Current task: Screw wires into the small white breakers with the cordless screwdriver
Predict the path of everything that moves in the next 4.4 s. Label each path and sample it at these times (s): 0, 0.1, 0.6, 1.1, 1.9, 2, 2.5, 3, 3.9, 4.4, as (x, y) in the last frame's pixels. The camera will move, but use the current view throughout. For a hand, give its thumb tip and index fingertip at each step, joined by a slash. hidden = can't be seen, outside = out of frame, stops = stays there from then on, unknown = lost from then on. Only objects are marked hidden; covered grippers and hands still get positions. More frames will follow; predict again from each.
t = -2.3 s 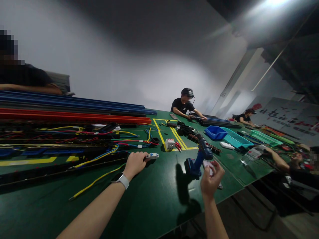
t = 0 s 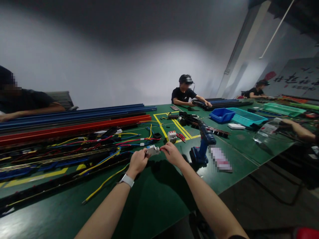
blue cordless screwdriver: (203, 144) (203, 144) (203, 144) (203, 144) (203, 144) (203, 144) (204, 147) (201, 153) (191, 181) (188, 180)
left hand: (149, 154)/(148, 154) (151, 154)/(148, 154) (153, 155)/(151, 151) (156, 157)/(155, 153) (157, 158)/(163, 153) (157, 158)/(163, 153) (156, 156)/(162, 152) stops
right hand: (163, 150)/(160, 149) (163, 150)/(161, 150) (166, 152)/(163, 151) (164, 153)/(162, 152) (167, 153)/(165, 149) (170, 153)/(168, 149) (206, 149)/(215, 140) (194, 144)/(194, 143) (179, 177)/(179, 175) (178, 178)/(178, 171)

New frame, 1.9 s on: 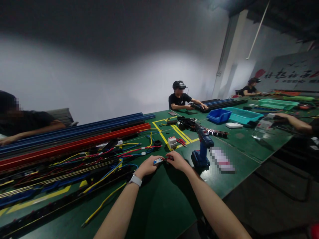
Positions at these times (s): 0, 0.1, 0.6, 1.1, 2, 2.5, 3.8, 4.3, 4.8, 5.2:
blue cordless screwdriver: (203, 148) (203, 148) (203, 149) (202, 156) (194, 185) (191, 185) stops
right hand: (168, 159)/(166, 156) (171, 159)/(168, 155) (205, 152)/(213, 141) (193, 148)/(193, 147) (181, 182)/(181, 180) (180, 183)/(179, 176) (181, 184)/(179, 177) (180, 183)/(179, 179) stops

